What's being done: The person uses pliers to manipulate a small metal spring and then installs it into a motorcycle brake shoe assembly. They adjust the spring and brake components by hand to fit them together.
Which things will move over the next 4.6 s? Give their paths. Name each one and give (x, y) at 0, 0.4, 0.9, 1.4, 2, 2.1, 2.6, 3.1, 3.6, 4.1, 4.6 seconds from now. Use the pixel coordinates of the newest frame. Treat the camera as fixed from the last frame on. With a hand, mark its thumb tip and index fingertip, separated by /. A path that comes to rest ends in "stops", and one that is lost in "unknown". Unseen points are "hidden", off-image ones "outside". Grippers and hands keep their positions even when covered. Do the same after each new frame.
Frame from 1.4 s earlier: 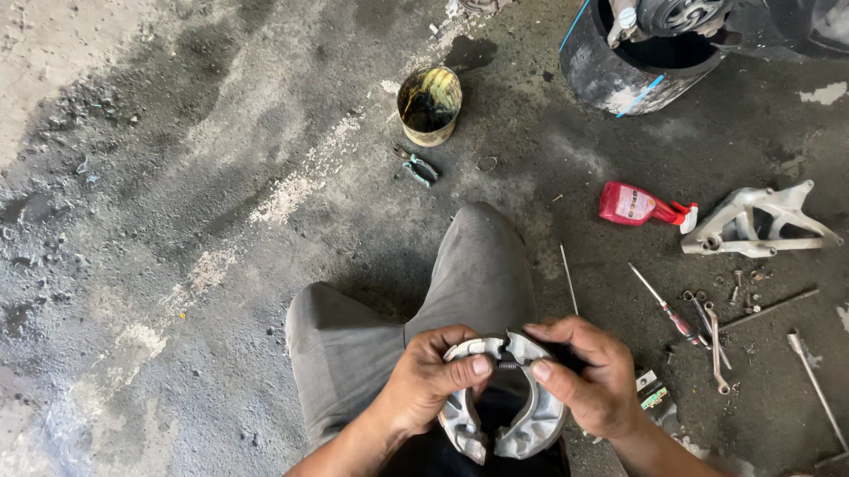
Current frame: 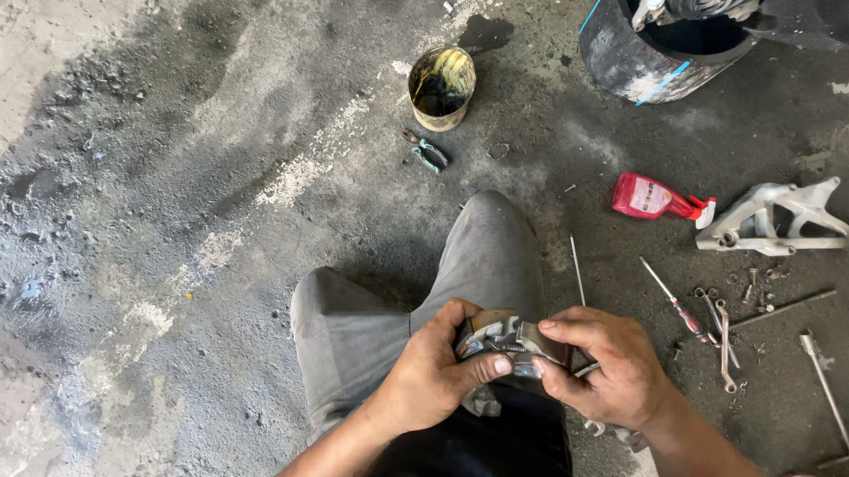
metal brake shoe assembly: (511, 352) (514, 355) (528, 336) (525, 328) (529, 330) (528, 329) (523, 325) (515, 312) (504, 309) (494, 315) (502, 324)
left hand: (506, 359)/(495, 325) (516, 364)/(501, 332) (530, 361)/(496, 305) (522, 344)/(499, 297) (543, 348)/(516, 303) (539, 346)/(512, 304) (531, 336)/(503, 308) (517, 324)/(490, 300) (507, 317)/(478, 303) (499, 312)/(476, 302) (503, 328)/(471, 299)
right hand: (536, 362)/(552, 323) (543, 358)/(553, 328) (560, 344)/(572, 315) (549, 340)/(558, 313) (547, 342)/(559, 316) (547, 342)/(560, 313) (540, 335)/(556, 299) (531, 319)/(537, 280) (519, 319)/(527, 279) (505, 325)/(530, 288) (515, 333)/(530, 284)

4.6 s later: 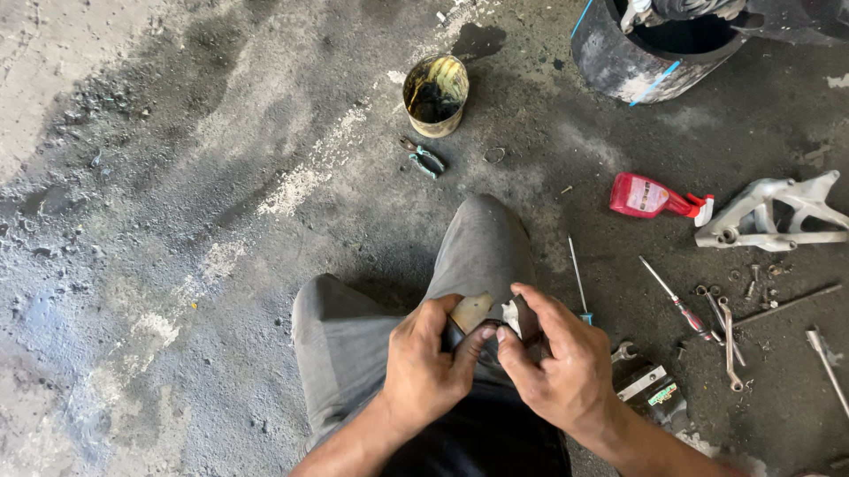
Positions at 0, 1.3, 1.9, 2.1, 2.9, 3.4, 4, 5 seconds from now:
metal brake shoe assembly: (491, 325) (478, 355) (476, 352) (471, 347) (478, 376) (486, 362) (494, 370) (461, 420)
left hand: (492, 328)/(459, 301) (477, 355)/(458, 328) (476, 351)/(460, 326) (472, 346)/(454, 320) (467, 350)/(462, 333) (444, 311)/(470, 318) (457, 329)/(478, 324) (438, 372)/(445, 385)
right hand: (504, 334)/(517, 285) (499, 364)/(495, 317) (494, 362)/(495, 314) (491, 361)/(493, 311) (506, 370)/(483, 332) (518, 316)/(482, 299) (526, 338)/(497, 312) (491, 387)/(461, 353)

